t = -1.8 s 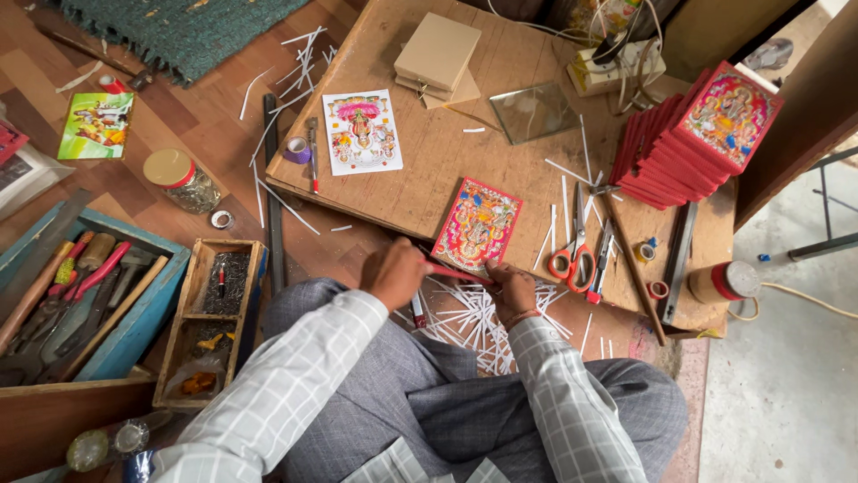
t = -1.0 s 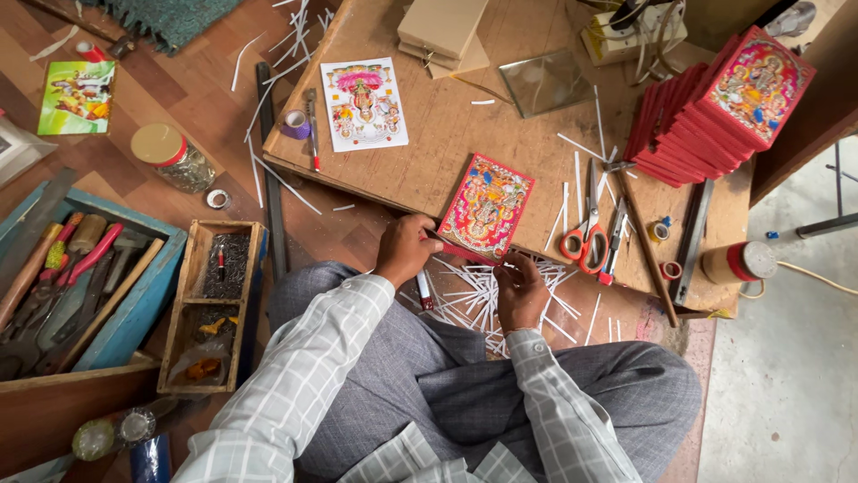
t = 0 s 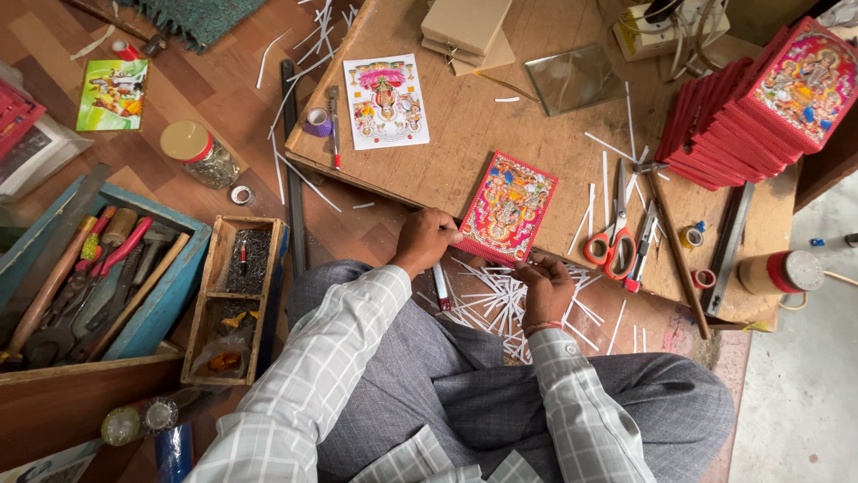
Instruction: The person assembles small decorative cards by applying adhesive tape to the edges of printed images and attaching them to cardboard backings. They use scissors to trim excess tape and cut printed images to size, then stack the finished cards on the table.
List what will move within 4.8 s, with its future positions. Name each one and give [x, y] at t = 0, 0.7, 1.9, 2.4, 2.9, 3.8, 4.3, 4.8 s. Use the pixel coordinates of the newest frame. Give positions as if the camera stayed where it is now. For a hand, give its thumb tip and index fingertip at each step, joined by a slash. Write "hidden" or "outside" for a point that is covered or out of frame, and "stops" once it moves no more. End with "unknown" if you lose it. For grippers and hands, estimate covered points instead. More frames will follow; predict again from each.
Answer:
orange-handled scissors: [614, 235] [614, 235] [614, 235] [614, 235] [614, 235] [573, 264] [476, 322] [478, 318]
left hand: [461, 236]/[453, 234] [461, 236]/[452, 233] [462, 233]/[452, 233] [472, 243]/[465, 246] [480, 241]/[477, 244] stops
right hand: [522, 263]/[531, 257] [521, 264]/[527, 254] [525, 258]/[530, 251] [521, 248]/[549, 257] [526, 259]/[528, 267] [571, 264]/[567, 286] [473, 321]/[462, 339] [469, 323]/[464, 319]

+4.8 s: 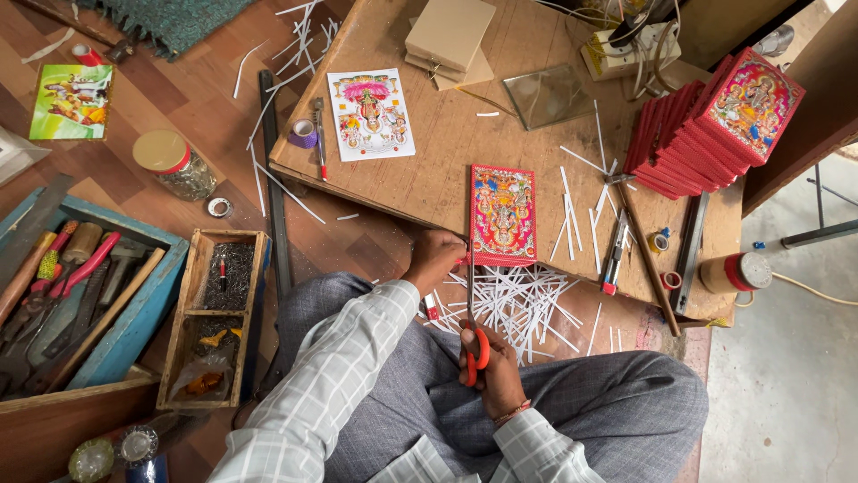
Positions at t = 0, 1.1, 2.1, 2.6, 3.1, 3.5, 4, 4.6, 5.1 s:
red-bordered deity picture card: [503, 215] [504, 212] [506, 213] [535, 177] [521, 196] [523, 200] [524, 199] [534, 198] [527, 205]
orange-handled scissors: [473, 326] [584, 235] [601, 249] stops
left hand: [464, 249]/[466, 253] [436, 191]/[426, 168] [444, 193]/[442, 191] [497, 196]/[470, 151] [501, 186]/[500, 184] [508, 180]/[509, 184] [508, 174]/[505, 183] [503, 174]/[501, 188] [502, 173]/[501, 182]
right hand: [467, 331]/[459, 328] [557, 256]/[557, 241] [486, 235]/[486, 235] [564, 207]/[576, 196] [558, 197]/[547, 195] [564, 189]/[551, 191] [559, 186]/[549, 190] [525, 206]/[518, 186] [613, 224]/[619, 215]

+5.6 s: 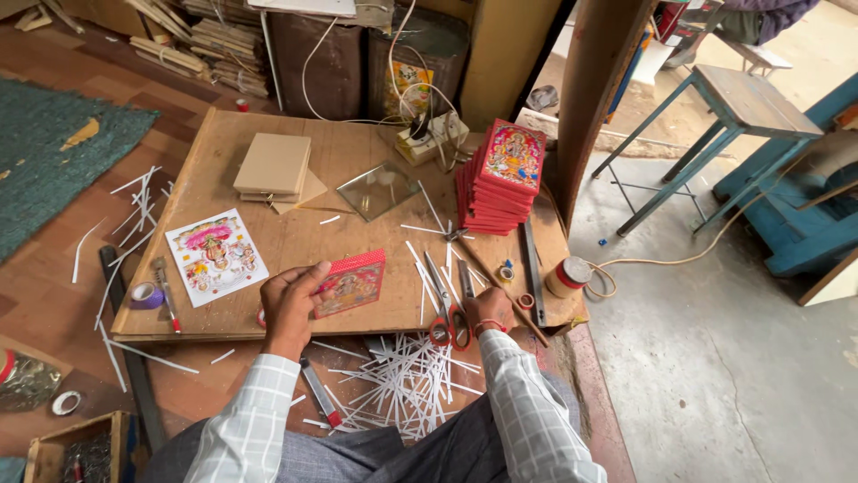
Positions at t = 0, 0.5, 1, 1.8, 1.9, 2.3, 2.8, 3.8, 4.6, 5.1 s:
red-ended utility knife: [465, 284] [453, 274] [388, 305] [382, 310] [383, 311] [385, 312] [384, 308] [376, 303] [355, 325] [350, 327]
left hand: [321, 266]/[325, 268] [325, 267]/[330, 271] [325, 273]/[317, 268] [330, 274]/[331, 278] [330, 275]/[332, 279] stops
right hand: [469, 302]/[478, 301] [446, 298]/[459, 283] [395, 329]/[394, 297] [388, 334]/[386, 302] [388, 334]/[386, 304] [392, 336]/[388, 307] [393, 330]/[388, 303] [384, 329]/[390, 293] [359, 352]/[366, 312] [353, 353]/[362, 312]

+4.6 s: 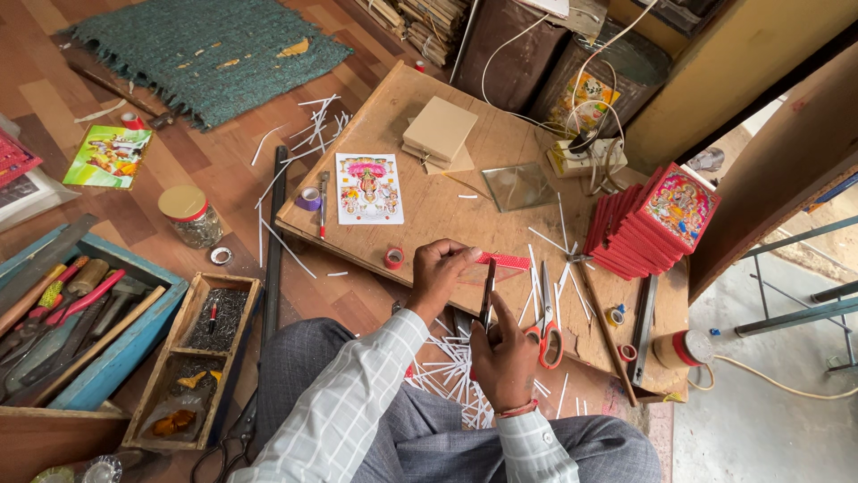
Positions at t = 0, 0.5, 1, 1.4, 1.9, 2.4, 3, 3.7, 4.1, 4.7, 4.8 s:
red-ended utility knife: [487, 302] [483, 302] [481, 301] [558, 283] [571, 304] [582, 322] stops
left hand: [476, 251]/[473, 257] [474, 252]/[471, 258] [474, 253]/[471, 259] [474, 257]/[469, 265] [474, 242]/[472, 250] [475, 237]/[472, 245] [489, 258]/[491, 243] [485, 257]/[474, 248] [482, 252]/[472, 246] [489, 250]/[482, 242] [488, 250]/[484, 240]
right hand: [477, 326]/[496, 294] [472, 325]/[493, 293] [468, 321]/[489, 291] [541, 297]/[565, 279] [556, 286]/[558, 275] [498, 259]/[504, 248] [499, 262]/[504, 250] [499, 259]/[506, 253] [507, 248]/[515, 245] [532, 253]/[535, 251] [497, 269]/[503, 274]

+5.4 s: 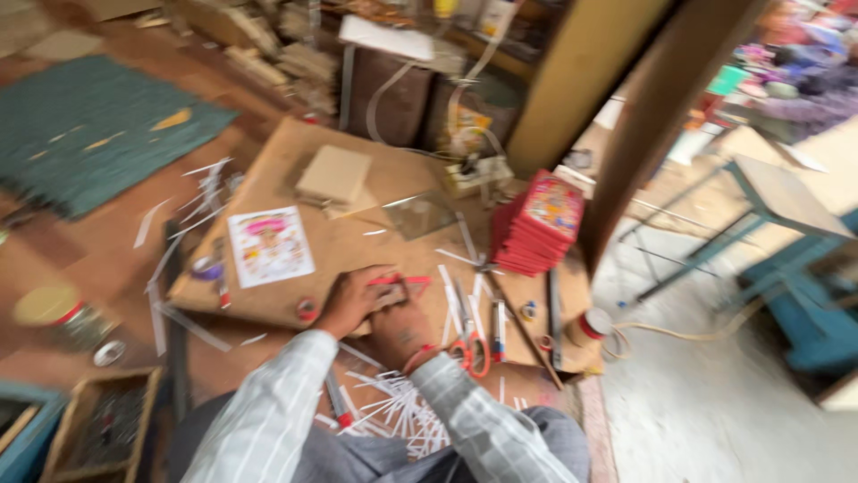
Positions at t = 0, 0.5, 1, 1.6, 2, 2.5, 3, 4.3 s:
red-bordered deity picture card: [395, 293] [399, 296] [398, 297] [394, 297] [391, 298] [394, 299] [400, 295] [515, 240]
left hand: [386, 285]/[390, 269] [389, 293]/[396, 268] [384, 300]/[394, 273] [374, 292]/[381, 263] [382, 292]/[380, 267] [386, 296]/[378, 266] [385, 293]/[397, 275] [378, 314]/[367, 308]
right hand: [346, 339]/[371, 294] [347, 355]/[372, 334] [366, 367]/[361, 346] [405, 296]/[409, 274] [400, 292]/[401, 283] [401, 295]/[399, 275] [402, 291]/[399, 283] [550, 269]/[535, 270]

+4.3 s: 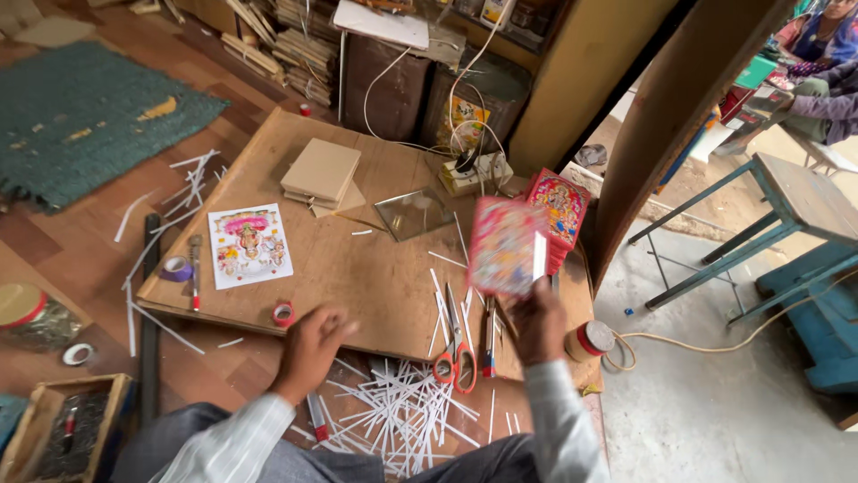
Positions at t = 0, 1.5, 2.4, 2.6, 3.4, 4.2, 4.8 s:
red-bordered deity picture card: [508, 247] [555, 200] stops
tan cardboard backing: [322, 169] [325, 161] [403, 314] [384, 309] [360, 317] stops
left hand: [352, 326]/[341, 318] [341, 189]/[301, 164] [350, 329]/[334, 281] [334, 337]/[317, 318] [283, 247]/[255, 237] [267, 248]/[264, 250] [286, 255]/[270, 255]
right hand: [545, 280]/[529, 280] [453, 332]/[444, 316] [437, 312]/[434, 315] [403, 332]/[401, 339] [346, 367]/[342, 369] stops

